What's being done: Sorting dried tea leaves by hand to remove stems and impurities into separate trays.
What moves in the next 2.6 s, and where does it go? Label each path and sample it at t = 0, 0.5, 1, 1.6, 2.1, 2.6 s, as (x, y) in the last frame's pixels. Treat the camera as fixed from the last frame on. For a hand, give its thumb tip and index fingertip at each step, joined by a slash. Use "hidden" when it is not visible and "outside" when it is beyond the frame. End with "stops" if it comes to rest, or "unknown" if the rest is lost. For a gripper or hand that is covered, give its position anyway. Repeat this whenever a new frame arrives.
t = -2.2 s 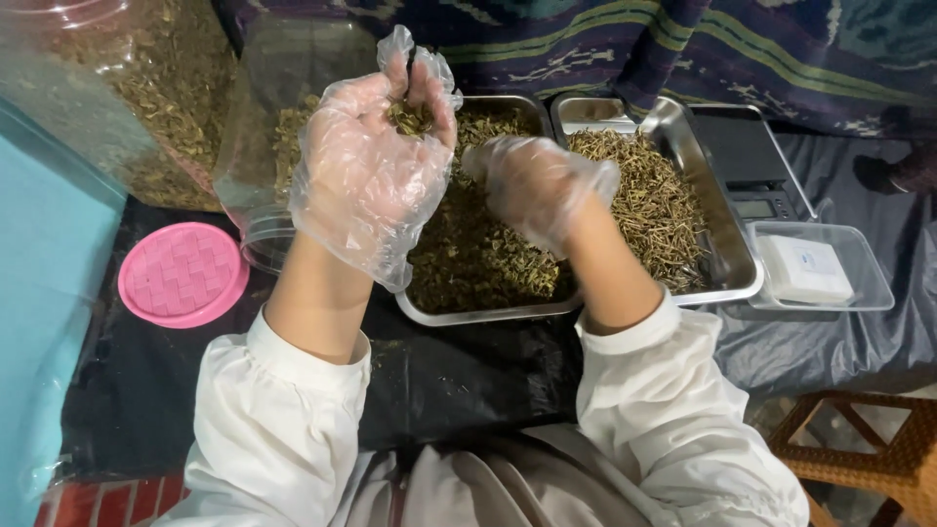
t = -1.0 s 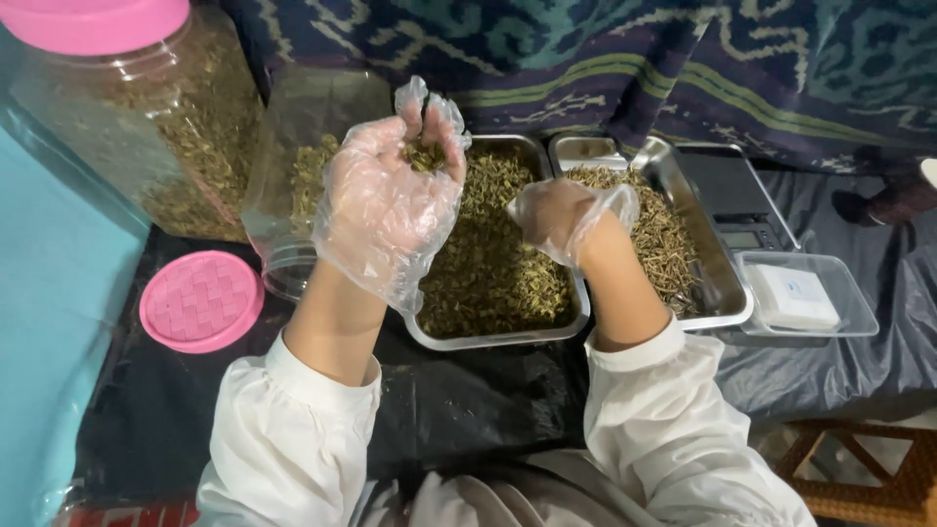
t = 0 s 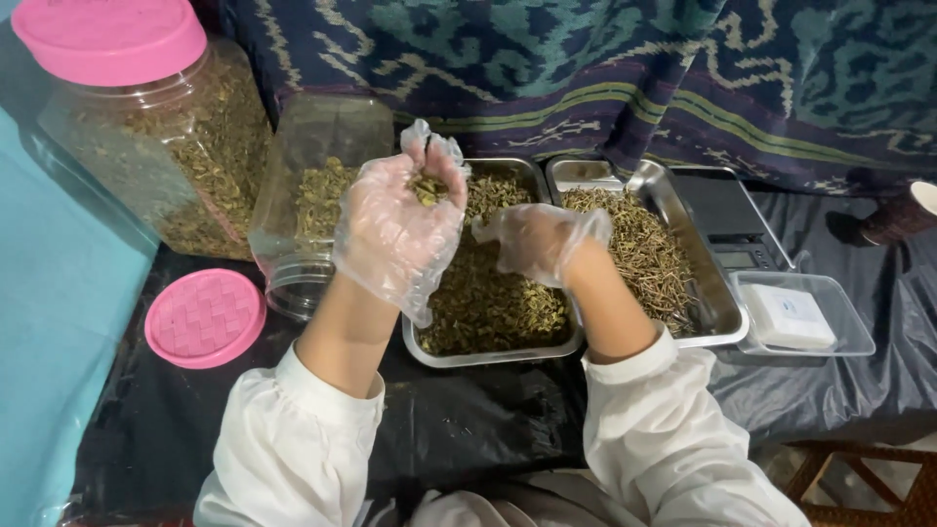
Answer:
handful of dried tea leaves: (427, 189) (436, 191) (456, 204) (481, 224) (425, 186) (425, 184)
left hand: (417, 157)/(421, 148) (418, 159)/(426, 147) (442, 175)/(452, 164) (474, 190)/(479, 186) (413, 154)/(415, 145) (409, 154)/(412, 140)
right hand: (489, 188)/(475, 192) (535, 209)/(517, 204) (533, 187)/(512, 189) (489, 212)/(469, 201) (509, 295)/(510, 282) (488, 257)/(487, 187)

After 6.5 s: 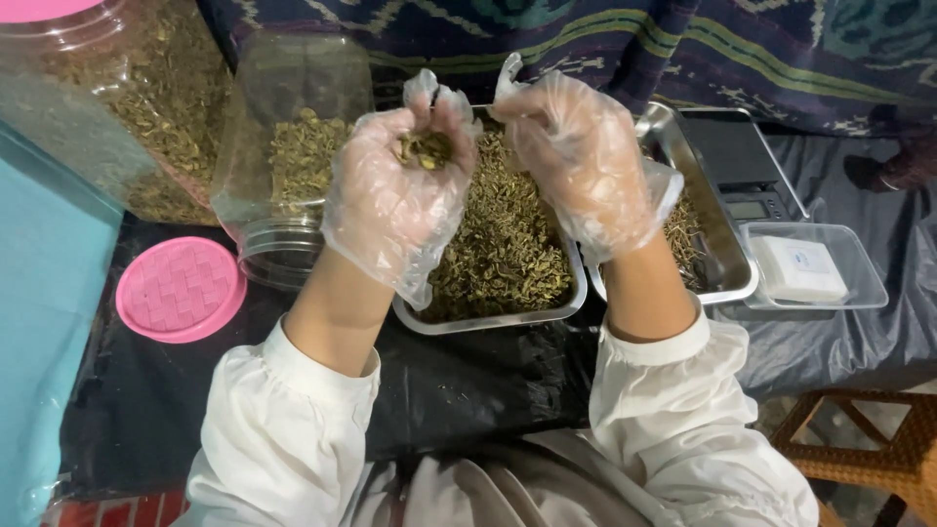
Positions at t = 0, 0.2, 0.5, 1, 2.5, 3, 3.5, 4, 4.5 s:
handful of dried tea leaves: (425, 149) (420, 141) (417, 142) (414, 140) (403, 138) (400, 134) (401, 133) (430, 155) (420, 151)
left hand: (421, 115)/(424, 99) (411, 107)/(415, 94) (406, 108)/(411, 92) (403, 108)/(407, 90) (393, 101)/(392, 85) (391, 101)/(390, 85) (388, 101)/(390, 84) (424, 119)/(432, 91) (413, 121)/(417, 105)
right hand: (543, 129)/(505, 111) (463, 200)/(473, 140) (467, 262)/(459, 223) (485, 170)/(491, 147) (527, 278)/(483, 180) (559, 221)/(510, 180) (512, 242)/(502, 238) (499, 129)/(512, 134) (509, 236)/(553, 248)

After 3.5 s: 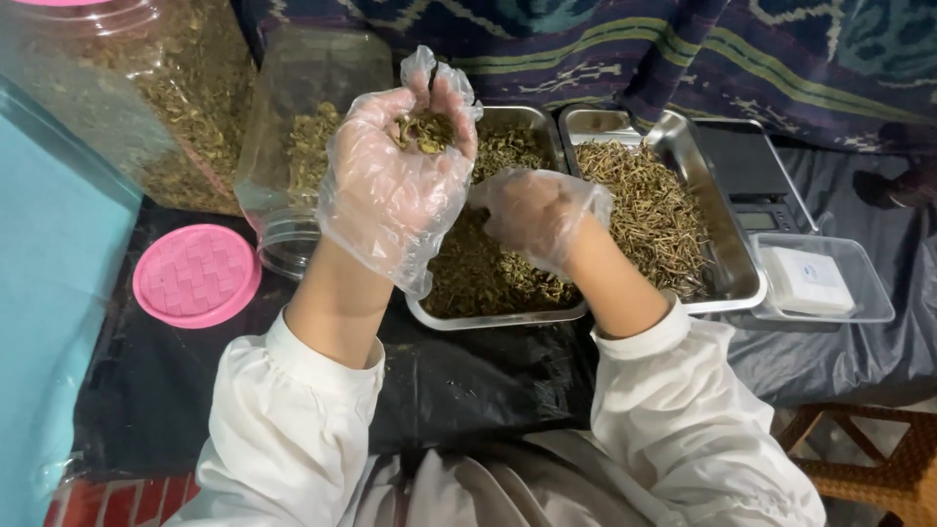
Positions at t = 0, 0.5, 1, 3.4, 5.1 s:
handful of dried tea leaves: (425, 132) (451, 155) (441, 150) stops
left hand: (414, 100)/(416, 84) (447, 119)/(456, 92) (435, 121)/(440, 106) stops
right hand: (525, 243)/(515, 239) (522, 131)/(536, 136) (524, 237)/(566, 251) (529, 221)/(496, 198) (546, 260)/(532, 263)

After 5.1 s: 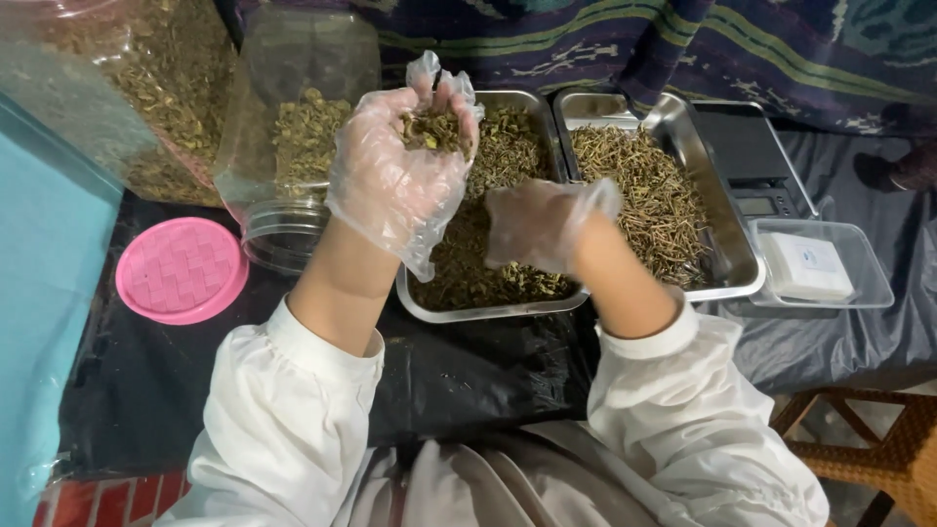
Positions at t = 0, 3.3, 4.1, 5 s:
handful of dried tea leaves: (433, 132) (424, 124) (422, 125) (485, 177)
left hand: (420, 99)/(424, 83) (405, 85)/(409, 72) (412, 90)/(410, 75) (484, 144)/(495, 142)
right hand: (543, 247)/(529, 250) (524, 163)/(509, 174) (538, 157)/(497, 164) (557, 117)/(546, 97)

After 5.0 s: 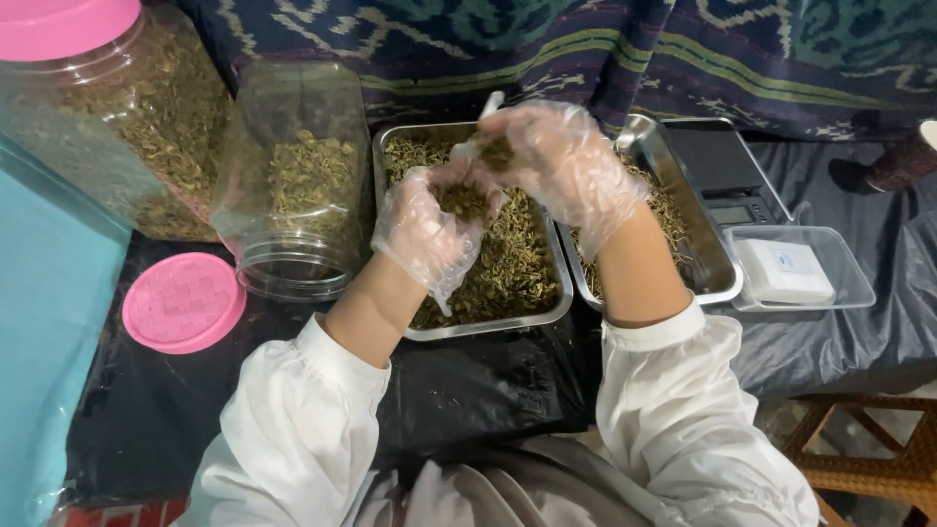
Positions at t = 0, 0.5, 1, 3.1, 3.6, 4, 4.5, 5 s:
handful of dried tea leaves: (461, 201) (419, 169) (401, 163) (398, 165) (403, 169) (434, 188) (449, 200) (371, 293)
left hand: (459, 171)/(469, 169) (408, 140)/(419, 114) (386, 138)/(389, 121) (382, 138)/(389, 118) (388, 139)/(391, 124) (427, 157)/(430, 140) (439, 171)/(445, 163) (364, 265)/(366, 251)
right hand: (519, 143)/(508, 126) (568, 201)/(518, 206) (426, 273)/(434, 281) (441, 253)/(428, 264) (465, 197)/(446, 196) (504, 164)/(479, 155) (491, 163)/(459, 142) (466, 212)/(486, 217)

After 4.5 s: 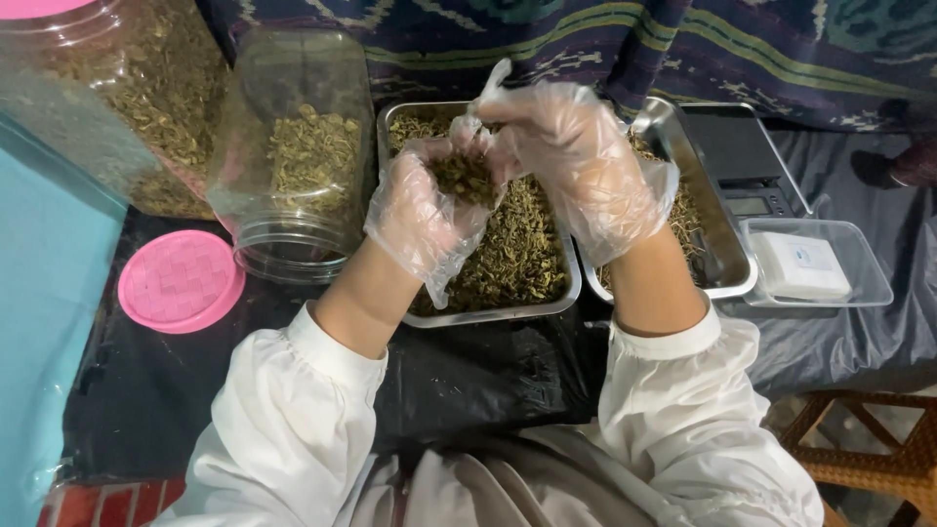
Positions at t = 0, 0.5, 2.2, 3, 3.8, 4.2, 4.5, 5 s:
handful of dried tea leaves: (463, 177) (382, 273) hidden hidden hidden hidden hidden hidden
left hand: (453, 146)/(460, 138) (375, 244)/(377, 228) (283, 158)/(284, 141) (262, 219)/(278, 192) (401, 173)/(425, 157) (422, 155)/(437, 154) (424, 168)/(446, 153) (424, 175)/(451, 161)
right hand: (511, 138)/(479, 114) (479, 191)/(500, 197) (473, 178)/(481, 183) (472, 188)/(480, 190) (446, 236)/(460, 213) (432, 243)/(439, 239) (517, 144)/(515, 144) (465, 194)/(442, 189)

